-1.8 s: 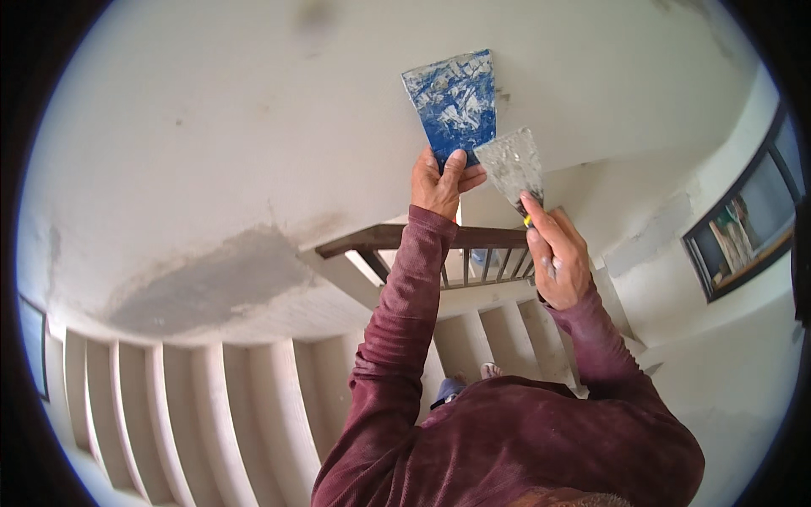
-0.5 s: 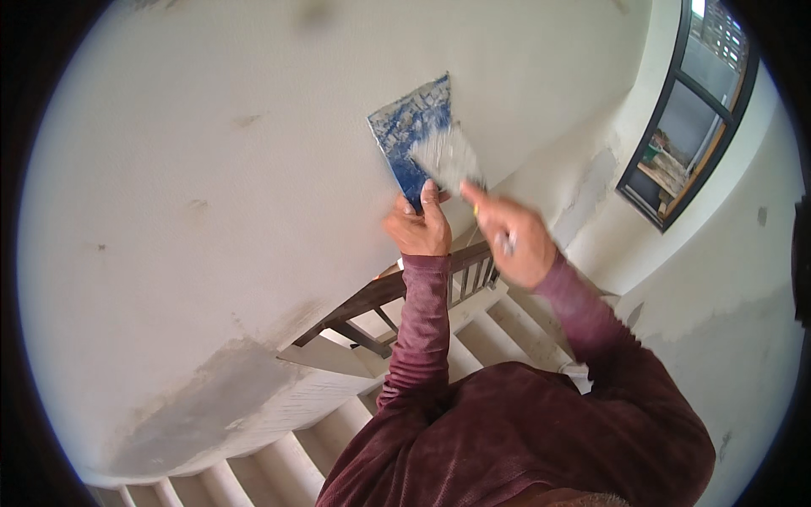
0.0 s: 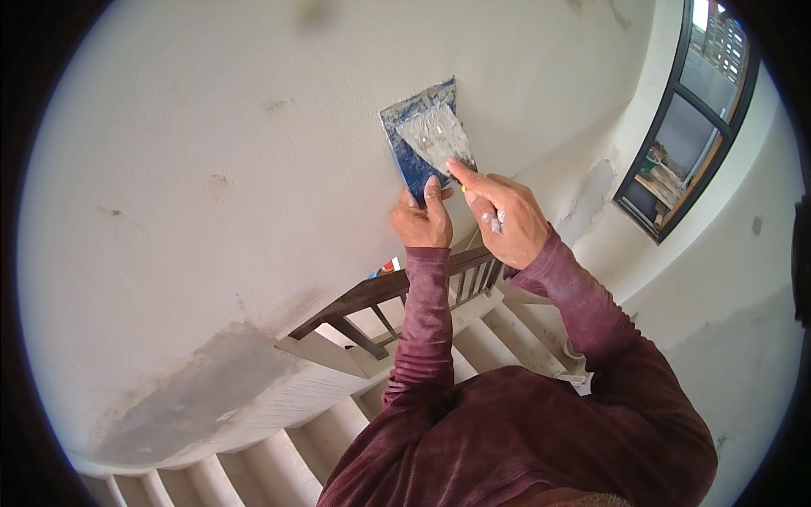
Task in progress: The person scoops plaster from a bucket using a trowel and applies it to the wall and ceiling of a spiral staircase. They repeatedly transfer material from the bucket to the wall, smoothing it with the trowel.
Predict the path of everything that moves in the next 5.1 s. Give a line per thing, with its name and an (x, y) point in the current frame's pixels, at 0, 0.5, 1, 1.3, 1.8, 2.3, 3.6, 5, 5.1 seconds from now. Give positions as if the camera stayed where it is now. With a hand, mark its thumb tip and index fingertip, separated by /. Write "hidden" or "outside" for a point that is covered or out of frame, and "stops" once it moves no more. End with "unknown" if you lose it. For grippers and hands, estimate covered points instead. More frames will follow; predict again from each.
blue plastic scraper: (418, 137) (423, 142) (430, 117) (430, 115) (415, 132) (412, 136) (412, 132) (421, 135) (421, 133)
metal putty knife with black and yellow handle: (441, 144) (429, 136) (433, 157) (434, 157) (444, 147) (455, 119) (445, 141) (449, 132) (453, 149)
right hand: (481, 215)/(455, 171) (472, 203)/(447, 162) (472, 203)/(444, 166) (471, 210)/(444, 170) (481, 202)/(462, 166) (487, 176)/(468, 144) (486, 187)/(463, 152) (490, 178)/(466, 147) (490, 184)/(468, 154)

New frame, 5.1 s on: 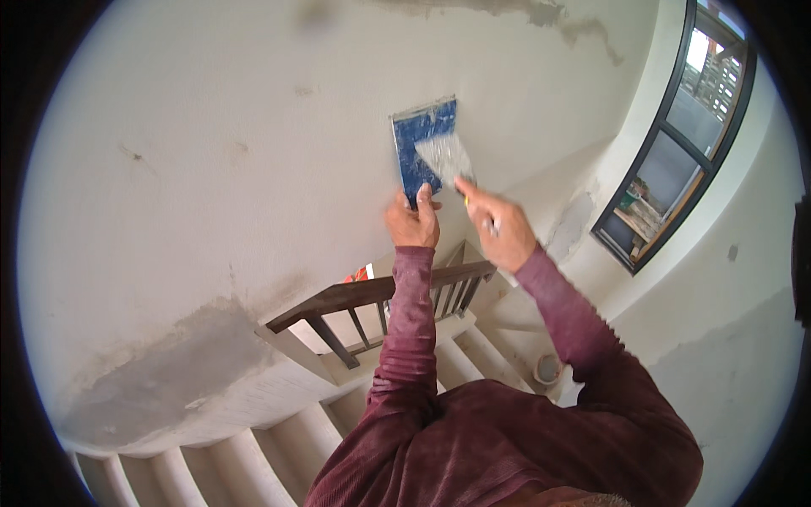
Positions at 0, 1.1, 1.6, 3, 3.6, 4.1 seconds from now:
blue plastic scraper: (419, 147) (383, 171) (386, 153) (394, 163) stops
metal putty knife with black and yellow handle: (449, 164) (453, 194) (419, 180) (415, 189) (412, 185) (433, 169)
left hand: (427, 186)/(426, 193) (393, 201)/(415, 201) (375, 207)/(392, 209) (402, 203)/(398, 210) stops
right hand: (479, 199)/(462, 170) (479, 240)/(471, 206) (443, 228)/(436, 195) (439, 235)/(432, 198) (433, 228)/(425, 194) (444, 213)/(440, 185)

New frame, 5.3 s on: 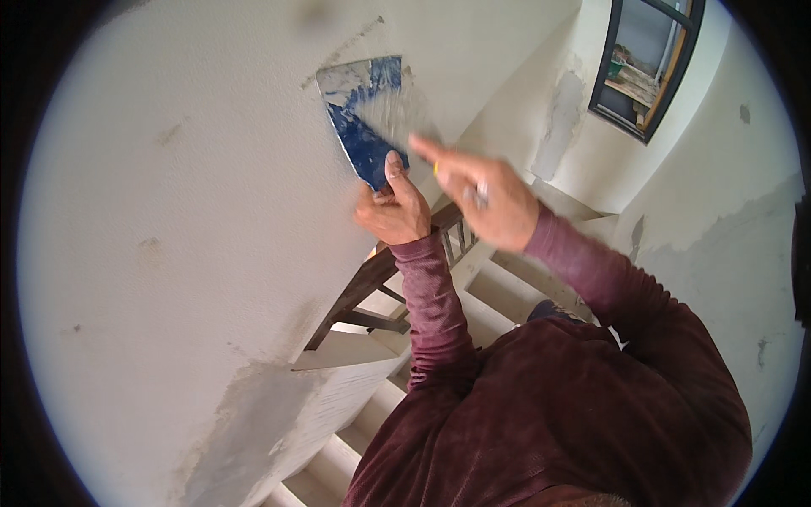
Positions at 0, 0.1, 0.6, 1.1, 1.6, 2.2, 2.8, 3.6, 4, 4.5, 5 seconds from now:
blue plastic scraper: (364, 119) (368, 120) (369, 114) (376, 114) (381, 111) (385, 108) (384, 105) (384, 111) (372, 120) (366, 119) (361, 122)
metal putty knife with black and yellow handle: (399, 123) (398, 126) (406, 130) (400, 84) (394, 103) (394, 86) (386, 67) (386, 111) (382, 82) (416, 123) (413, 103)
left hand: (395, 157)/(391, 164) (393, 154)/(389, 160) (395, 150)/(394, 156) (399, 149)/(399, 158) (403, 151)/(400, 157) (403, 147)/(403, 154) (407, 145)/(405, 155) (403, 153)/(401, 161) (399, 154)/(399, 164) (395, 155)/(393, 163) (395, 157)/(392, 169)
right hand: (446, 174)/(420, 138) (447, 172)/(420, 138) (450, 156)/(425, 124) (451, 146)/(422, 110) (451, 165)/(415, 129) (454, 162)/(415, 129) (453, 141)/(408, 106) (439, 166)/(404, 125) (440, 146)/(403, 105) (461, 164)/(434, 127) (450, 153)/(423, 119)

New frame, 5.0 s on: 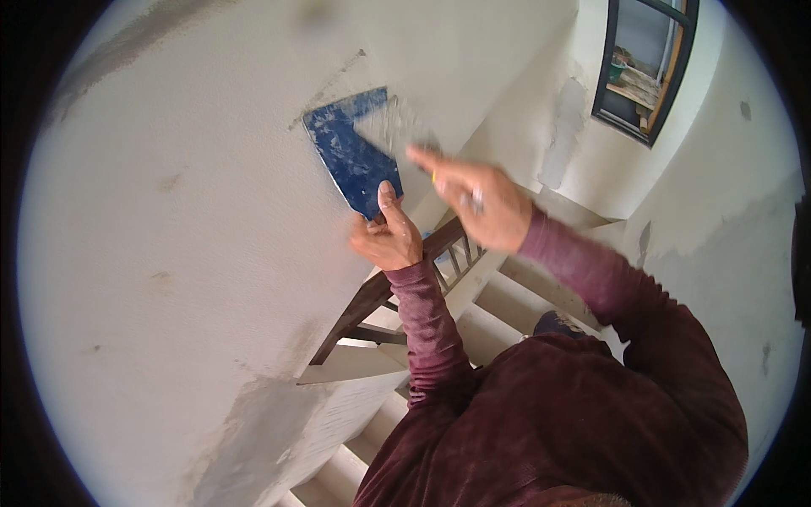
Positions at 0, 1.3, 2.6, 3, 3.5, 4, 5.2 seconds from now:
blue plastic scraper: (354, 150) (396, 290) (453, 382) (460, 389) (463, 405) (468, 408) (569, 427)
metal putty knife with black and yellow handle: (397, 133) (469, 294) (450, 203) (425, 218) (446, 209) (366, 73) (474, 416)
left hand: (387, 183)/(386, 194) (426, 315)/(414, 283) (465, 409)/(438, 386) (483, 409)/(460, 394) (486, 421)/(464, 410) (486, 422)/(470, 413) (574, 426)/(573, 427)
right hand: (434, 180)/(408, 148) (531, 291)/(487, 285) (468, 188)/(467, 209) (443, 208)/(425, 223) (459, 195)/(453, 209) (414, 129)/(388, 102) (479, 390)/(465, 407)

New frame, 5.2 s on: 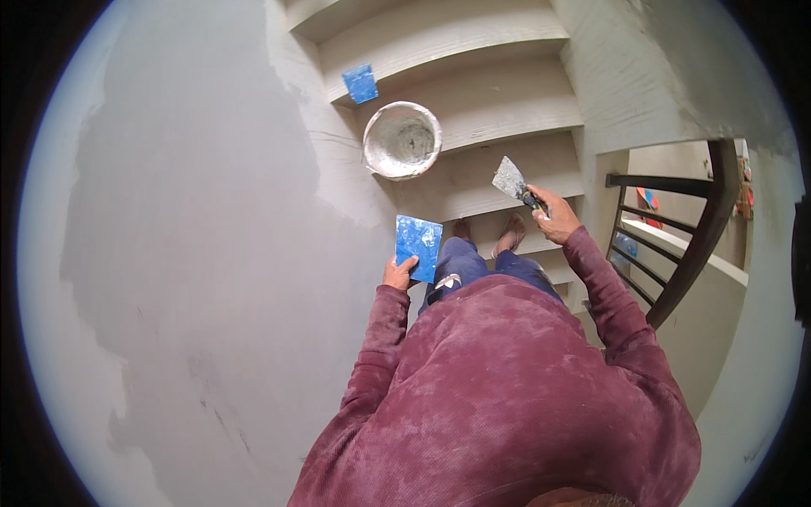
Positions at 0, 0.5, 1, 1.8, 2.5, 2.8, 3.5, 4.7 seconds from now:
blue plastic scraper: (417, 247) (408, 237) (352, 100) (366, 149) (399, 117) (430, 107) (502, 100) (575, 252)
metal putty knife with black and yellow handle: (514, 184) (453, 155) (526, 247) (545, 262) (544, 332) (483, 339) (442, 344) (391, 333)
blue plastic scraper: (361, 84) (361, 84) (361, 84) (342, 154) (389, 110) (415, 92) (515, 86) (534, 252)
white plaster bucket: (402, 141) (402, 141) (402, 141) (401, 137) (425, 163) (420, 179) (478, 121) (540, 234)
left hand: (415, 254)/(414, 249) (401, 243)/(408, 242) (351, 105)/(356, 108) (360, 163)/(359, 160) (377, 121)/(377, 120) (399, 102)/(404, 103) (494, 85)/(501, 88) (570, 233)/(579, 256)
right hand: (536, 212)/(530, 184) (484, 183)/(472, 156) (528, 272)/(531, 262) (545, 286)/(550, 277) (531, 342)/(535, 341) (467, 342)/(469, 339) (431, 328)/(433, 336) (395, 284)/(397, 295)

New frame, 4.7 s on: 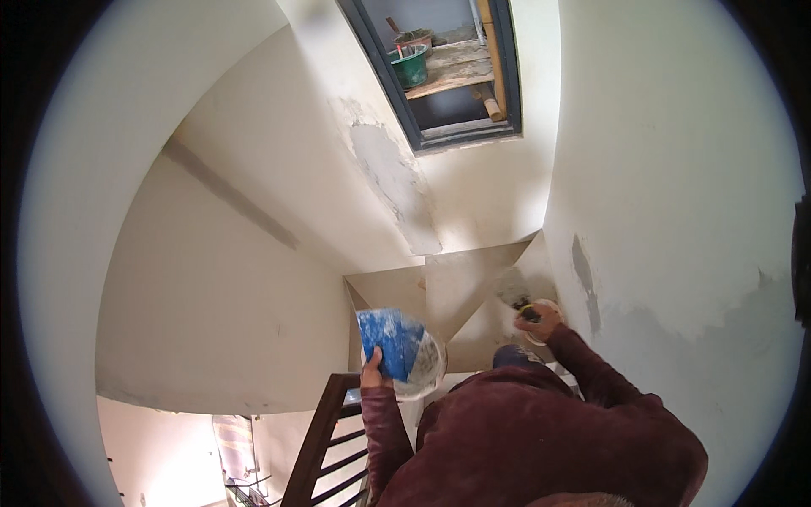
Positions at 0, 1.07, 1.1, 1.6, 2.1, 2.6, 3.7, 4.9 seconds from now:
blue plastic scraper: (383, 342) (390, 278) (383, 288) (399, 252) (392, 233) (399, 103) hidden hidden
metal putty knife with black and yellow handle: (517, 297) (415, 280) (410, 290) (406, 247) (411, 227) (388, 84) (409, 86) (464, 103)
blue plastic scraper: (408, 347) (399, 297) (392, 308) (423, 246) (384, 224) (401, 106) hidden hidden
white plaster bucket: (413, 368) (411, 317) (405, 325) (401, 292) (413, 308) (374, 339) (353, 385) hidden
left hand: (381, 352)/(383, 342) (382, 287)/(390, 286) (375, 291)/(384, 290) (394, 260)/(405, 262) (382, 266)/(388, 271) (345, 315)/(350, 319) (308, 362)/(315, 365) (327, 321)/(331, 323)
right hand: (514, 335)/(519, 329) (408, 304)/(412, 294) (404, 310)/(407, 302) (399, 267)/(404, 264) (407, 239)/(409, 234) (406, 99)/(405, 89) (408, 98)/(413, 101) (449, 105)/(451, 108)

